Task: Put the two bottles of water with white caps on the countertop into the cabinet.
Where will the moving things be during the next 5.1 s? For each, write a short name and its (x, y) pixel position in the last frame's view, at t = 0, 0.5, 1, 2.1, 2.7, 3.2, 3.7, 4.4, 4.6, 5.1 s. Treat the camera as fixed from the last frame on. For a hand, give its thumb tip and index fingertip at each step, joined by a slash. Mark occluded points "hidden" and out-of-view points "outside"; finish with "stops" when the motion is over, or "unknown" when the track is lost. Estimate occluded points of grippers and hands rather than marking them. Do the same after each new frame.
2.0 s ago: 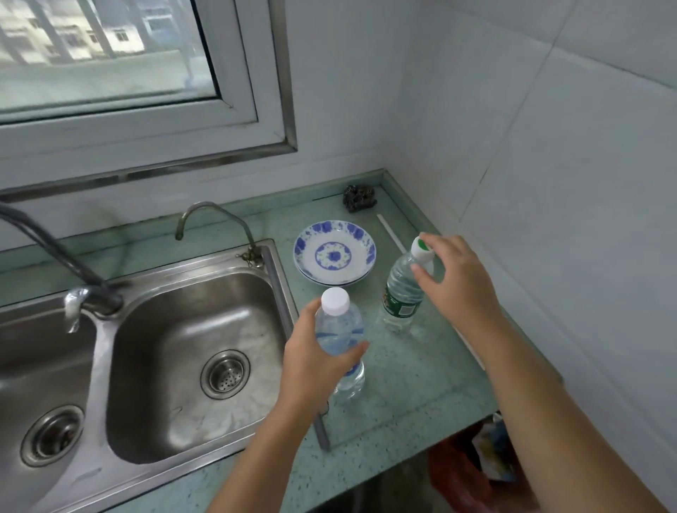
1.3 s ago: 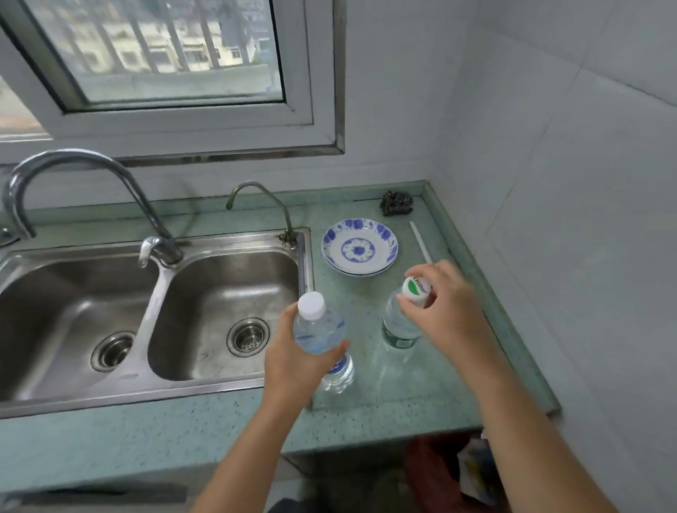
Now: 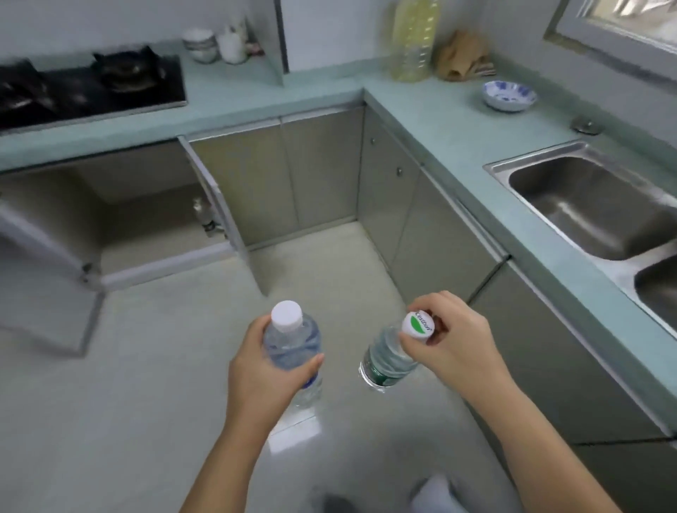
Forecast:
water bottle with blue label and white cap: (294, 352) (108, 318) (32, 223) (27, 140) (145, 203) (175, 217) (180, 214) stops
water bottle with green label and white-green cap: (392, 353) (218, 272) (134, 190) (96, 152) (175, 206) (192, 221) stops
left hand: (324, 360)/(289, 317) (154, 321)/(103, 303) (77, 237)/(26, 232) (60, 165)/(44, 147) (158, 215)/(158, 203) (184, 219)/(178, 210) (190, 214)/(182, 206) (196, 210)/(190, 201) (196, 209)/(190, 201) (191, 215)/(186, 205)
right hand: (403, 337)/(407, 322) (205, 250)/(195, 232) (119, 172)/(108, 154) (86, 143)/(91, 133) (170, 199)/(174, 193) (187, 211)/(188, 205) (187, 217)/(188, 212) stops

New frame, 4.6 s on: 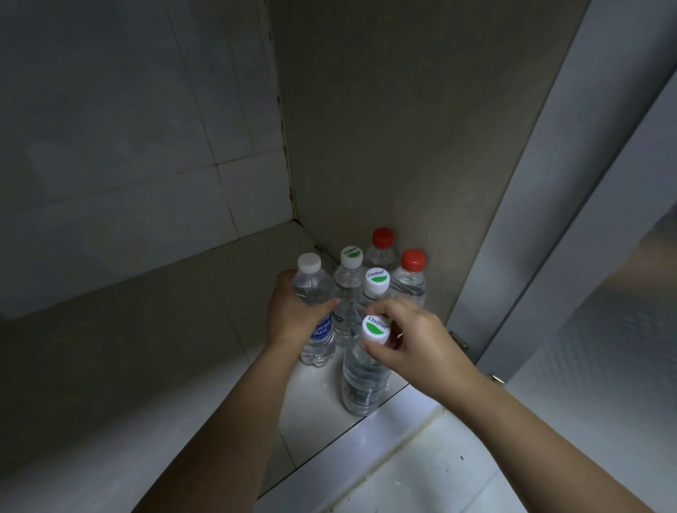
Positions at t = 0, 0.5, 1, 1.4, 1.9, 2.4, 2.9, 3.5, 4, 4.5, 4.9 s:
water bottle with green label and white-green cap: (366, 368) (361, 369) (336, 361) (339, 351) (337, 353) (338, 344) (337, 345) (342, 353) (333, 348) (338, 339) (336, 337)
left hand: (339, 297)/(304, 276) (333, 323)/(292, 290) (319, 352)/(298, 325) (365, 359)/(329, 338) (357, 360)/(322, 319) (360, 359)/(326, 344) (357, 359)/(324, 345) (361, 370)/(339, 341) (357, 366)/(326, 342) (356, 362)/(330, 340) (352, 358)/(325, 342)
right hand: (363, 338)/(363, 316) (357, 333)/(354, 313) (327, 325)/(331, 302) (326, 335)/(333, 302) (371, 319)/(375, 296) (350, 315)/(348, 278) (319, 317)/(333, 289) (327, 324)/(338, 297) (322, 315)/(316, 288) (376, 291)/(366, 279) (383, 302)/(377, 298)

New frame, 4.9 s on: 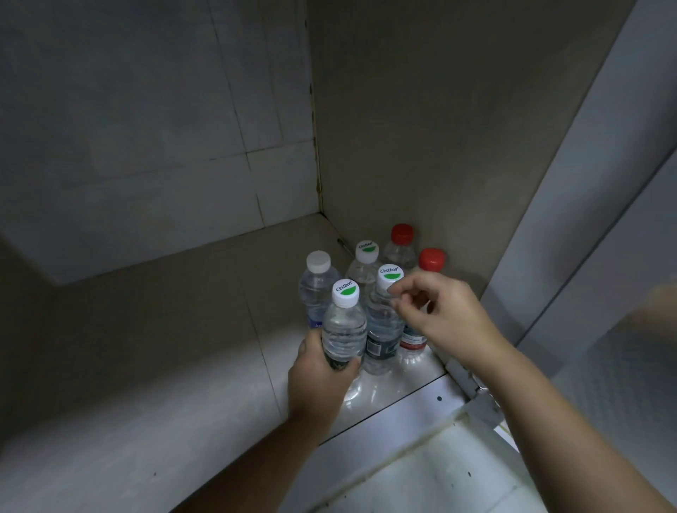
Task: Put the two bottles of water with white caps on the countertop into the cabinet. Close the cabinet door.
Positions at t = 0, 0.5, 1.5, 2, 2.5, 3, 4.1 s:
left hand: (359, 355)/(333, 335) (365, 359)/(330, 328) (378, 301)/(325, 280) unknown
right hand: (393, 300)/(386, 295) (389, 309)/(382, 305) (513, 335)/(519, 315) unknown

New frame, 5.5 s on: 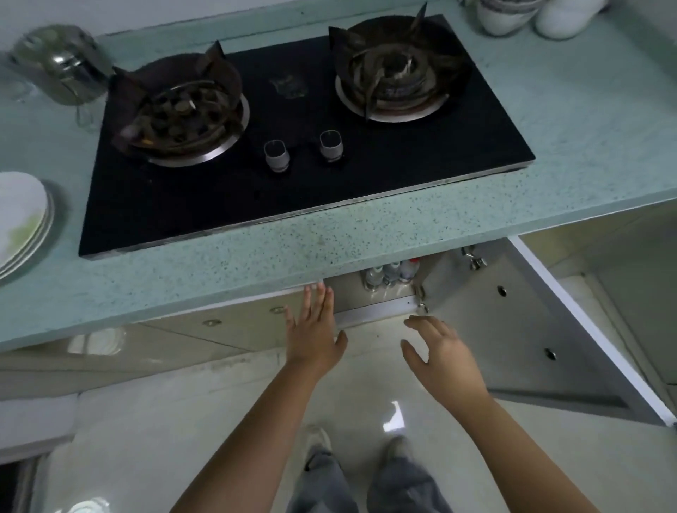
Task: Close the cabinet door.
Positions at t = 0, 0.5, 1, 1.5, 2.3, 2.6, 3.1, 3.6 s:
right cabinet door: (534, 333) (534, 333) (515, 328) (508, 325) (466, 326) (436, 310) (419, 284) (413, 283)
left hand: (343, 326)/(325, 282) (344, 332)/(331, 291) (450, 391)/(432, 364) (475, 411)/(461, 367) (343, 422)/(333, 383) (290, 397)/(275, 364) (282, 367)/(271, 341) (277, 336)/(269, 313)
right hand: (404, 343)/(407, 324) (420, 343)/(425, 324) (652, 401)/(663, 382) (635, 416)/(653, 401) (473, 409)/(493, 415) (374, 372)/(387, 370) (317, 302)/(331, 296) (314, 275)/(331, 264)

